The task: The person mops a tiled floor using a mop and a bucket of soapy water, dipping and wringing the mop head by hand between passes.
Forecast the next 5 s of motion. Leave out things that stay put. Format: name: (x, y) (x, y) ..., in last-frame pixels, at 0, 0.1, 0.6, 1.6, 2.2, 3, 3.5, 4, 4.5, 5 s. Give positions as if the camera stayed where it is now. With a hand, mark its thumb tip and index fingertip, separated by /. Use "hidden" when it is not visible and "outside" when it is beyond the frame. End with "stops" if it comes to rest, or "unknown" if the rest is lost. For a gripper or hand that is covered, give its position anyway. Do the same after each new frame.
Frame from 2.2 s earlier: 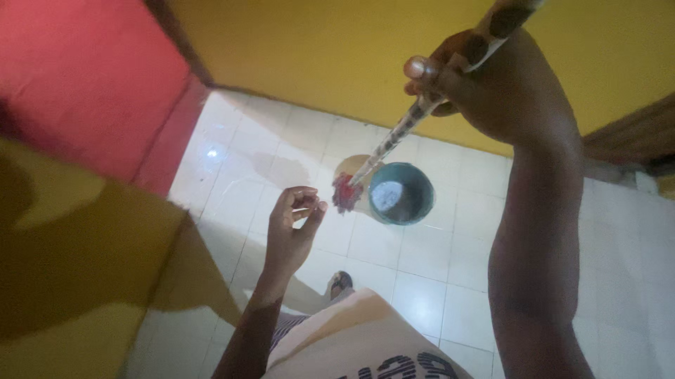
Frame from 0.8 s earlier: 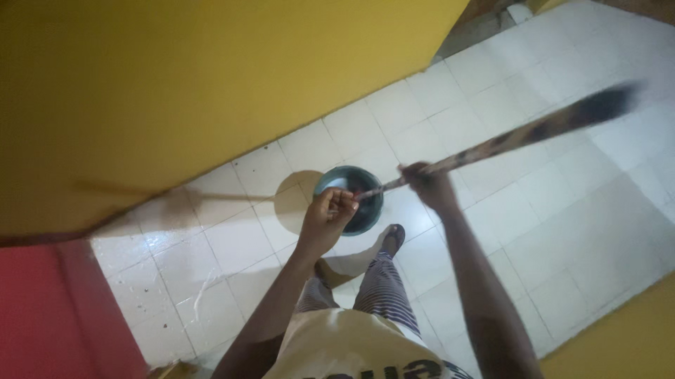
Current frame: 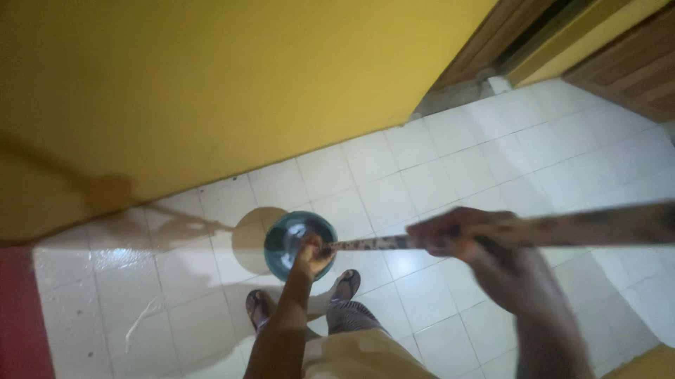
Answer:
string mop with spotted handle: (385, 243) (391, 244) (394, 239) (336, 259) (316, 258) (325, 281) (306, 264) (316, 269) (330, 283) (333, 284)
left hand: (317, 233)/(322, 234) (318, 232)/(324, 232) (353, 234)/(358, 234) (342, 241)/(340, 240) (305, 220)/(328, 217) (322, 242)/(317, 246) (297, 239)/(321, 232) (307, 239)/(327, 240) (324, 244)/(334, 251) (327, 252)/(330, 250)
right hand: (453, 243)/(419, 235) (495, 236)/(454, 236) (455, 264)/(453, 267) (337, 254)/(353, 251) (326, 214)/(310, 211) (317, 226)/(317, 226) (322, 209)/(310, 198) (333, 211)/(322, 202) (319, 230)/(314, 221) (308, 221)/(314, 221)

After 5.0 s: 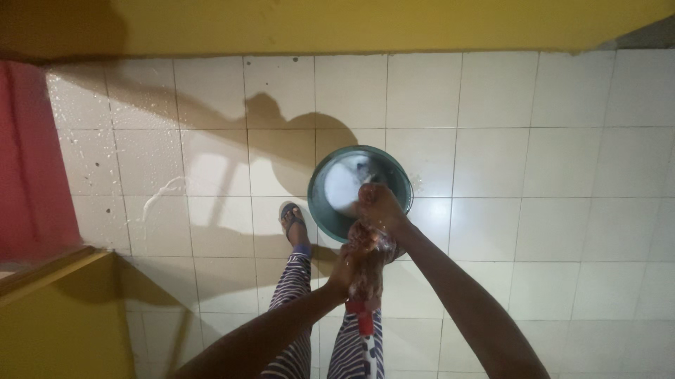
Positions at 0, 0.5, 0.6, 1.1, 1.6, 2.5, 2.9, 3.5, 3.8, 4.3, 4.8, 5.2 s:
string mop with spotted handle: (364, 305) (365, 299) (365, 297) (356, 295) (340, 280) (307, 276) (287, 308) outside outside outside outside outside
left hand: (367, 253)/(371, 247) (368, 238)/(363, 244) (367, 236)/(366, 244) (359, 230)/(350, 238) (324, 218)/(358, 218) (253, 293)/(246, 278) outside/(174, 358) outside outside outside outside outside
right hand: (353, 206)/(362, 207) (357, 190)/(358, 190) (360, 188)/(360, 194) (345, 186)/(352, 193) (353, 247)/(370, 232) (327, 288)/(308, 264) (245, 309)/(248, 298) outside/(196, 378) outside/(157, 369) (100, 313)/(113, 297) (124, 362)/(138, 336) outside

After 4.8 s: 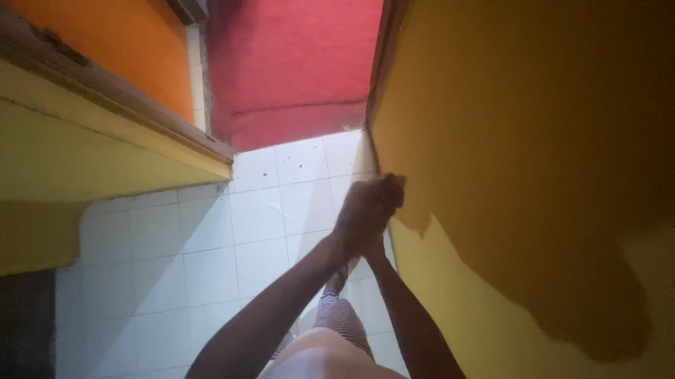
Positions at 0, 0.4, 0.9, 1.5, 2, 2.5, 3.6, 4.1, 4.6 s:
string mop with spotted handle: (374, 208) (373, 177) (373, 177) (366, 136) (365, 200) (370, 154) (267, 173) (374, 148) (303, 174)
left hand: (401, 182)/(398, 197) (405, 176)/(404, 188) (397, 128)/(404, 150) (420, 139)/(428, 145) (401, 114)/(401, 143) (450, 132)/(450, 144) (287, 96)/(306, 129) (340, 112)/(354, 139) (353, 140)/(347, 167)
right hand: (357, 195)/(364, 198) (374, 152)/(389, 162) (349, 184)/(359, 181) (362, 145)/(372, 137) (342, 192)/(354, 180) (357, 153)/(366, 144) (282, 160)/(285, 149) (351, 155)/(356, 145) (305, 165)/(302, 159)

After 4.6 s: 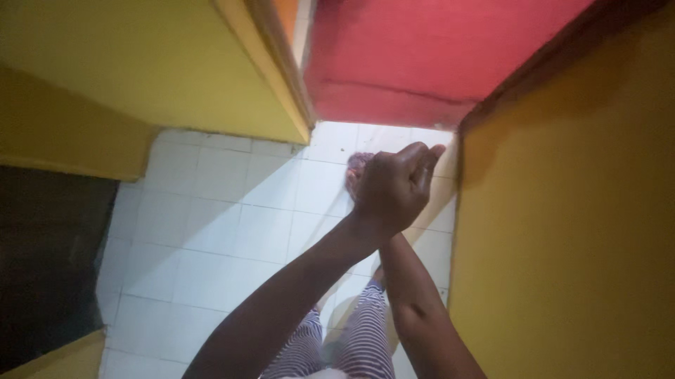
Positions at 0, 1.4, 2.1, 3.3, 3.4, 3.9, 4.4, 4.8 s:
string mop with spotted handle: (364, 174) (419, 176) (350, 191) (406, 215) (399, 220) (344, 173) (326, 207) (337, 159)
left hand: (439, 150)/(422, 174) (412, 136)/(410, 157) (370, 121)/(363, 148) (426, 167)/(407, 191) (428, 172)/(407, 195) (420, 165)/(402, 187) (424, 168)/(402, 188) (416, 159)/(400, 176)
right hand: (359, 166)/(355, 159) (400, 163)/(399, 149) (308, 175)/(312, 165) (377, 187)/(385, 182) (368, 193)/(377, 189) (331, 182)/(339, 178) (317, 204)/(324, 199) (339, 166)/(347, 163)

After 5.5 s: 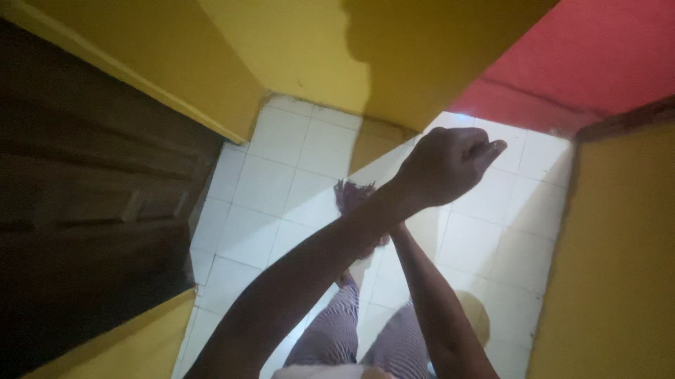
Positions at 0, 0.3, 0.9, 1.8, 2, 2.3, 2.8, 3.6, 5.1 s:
string mop with spotted handle: (364, 200) (388, 159) (361, 169) (415, 233) (390, 212) (380, 185) (341, 218) (345, 152) (354, 170)
left hand: (503, 149)/(476, 169) (513, 134)/(490, 152) (475, 121)/(456, 143) (494, 189)/(467, 203) (511, 202)/(480, 214) (488, 180)/(462, 196) (447, 164)/(428, 170) (414, 155)/(404, 159) (408, 142)/(400, 145)
right hand: (363, 193)/(370, 189) (381, 172)/(388, 167) (357, 168)/(362, 161) (387, 206)/(392, 200) (372, 211)/(377, 204) (358, 196)/(361, 189) (332, 217)/(334, 209) (346, 174)/(349, 168) (362, 169)/(363, 163)

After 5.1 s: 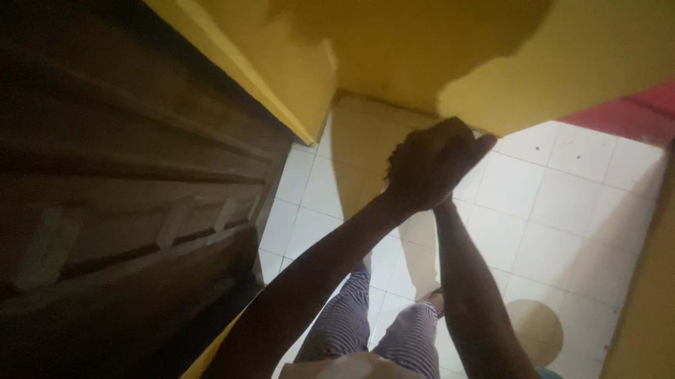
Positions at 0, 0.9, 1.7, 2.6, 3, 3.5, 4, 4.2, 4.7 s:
string mop with spotted handle: (406, 163) (292, 159) (393, 194) outside outside outside outside outside outside
left hand: (489, 144)/(477, 146) (372, 127)/(358, 143) (457, 163)/(455, 153) outside outside outside outside outside outside
right hand: (405, 163)/(407, 156) (301, 176)/(300, 170) (386, 200)/(392, 207) outside outside outside outside outside outside

